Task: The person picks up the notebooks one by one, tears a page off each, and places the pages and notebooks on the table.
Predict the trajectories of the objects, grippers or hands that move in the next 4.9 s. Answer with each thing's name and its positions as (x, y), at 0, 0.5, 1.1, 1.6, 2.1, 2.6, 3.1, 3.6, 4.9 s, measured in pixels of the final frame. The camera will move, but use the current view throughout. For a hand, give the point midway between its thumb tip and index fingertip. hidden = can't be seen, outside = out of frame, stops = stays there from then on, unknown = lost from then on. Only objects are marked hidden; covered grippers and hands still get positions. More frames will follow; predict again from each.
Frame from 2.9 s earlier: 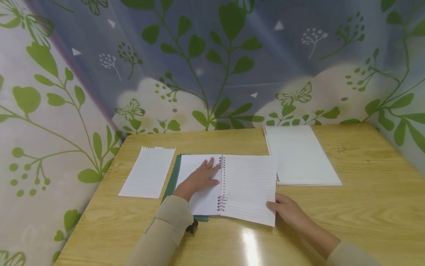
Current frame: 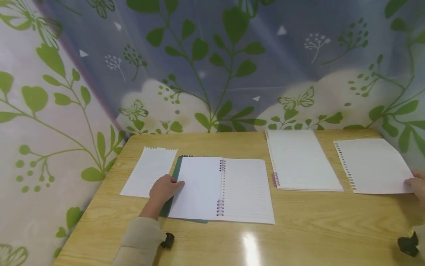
purple spiral notebook: (222, 189) (222, 189) (222, 188) (222, 188) (234, 189) (242, 191) (243, 186) (248, 188) (249, 189)
left hand: (180, 182) (179, 185) (178, 180) (191, 165) (216, 161) (230, 160) (233, 167) (230, 175) (272, 167)

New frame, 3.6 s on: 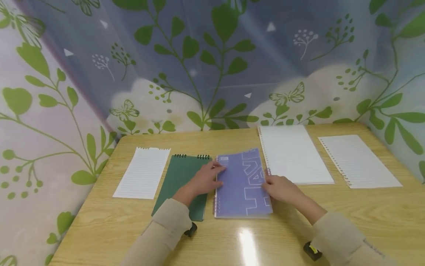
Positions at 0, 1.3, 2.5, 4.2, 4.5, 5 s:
large white notebook with translucent cover: (294, 154) (293, 154) (310, 168) (307, 183) stops
left hand: (225, 172) (265, 162) (282, 184) (288, 173) (285, 160) (266, 156)
right hand: (263, 184) (315, 161) (337, 175) (326, 160) (297, 151) (278, 153)

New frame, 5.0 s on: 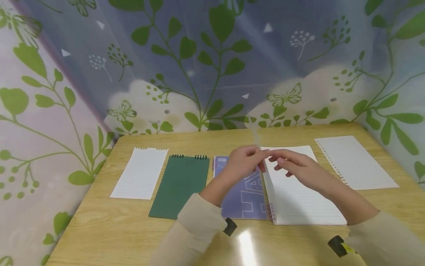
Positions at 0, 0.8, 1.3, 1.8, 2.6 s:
left hand: (263, 157) (211, 183) (209, 181) (209, 181) (220, 169)
right hand: (274, 154) (313, 176) (315, 172) (312, 161) (312, 156)

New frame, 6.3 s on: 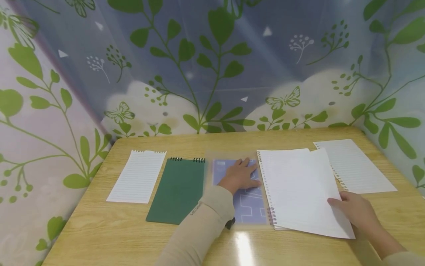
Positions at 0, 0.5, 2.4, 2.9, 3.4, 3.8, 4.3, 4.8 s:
large lined page with side holes: (304, 191) (307, 192) hidden (394, 233) stops

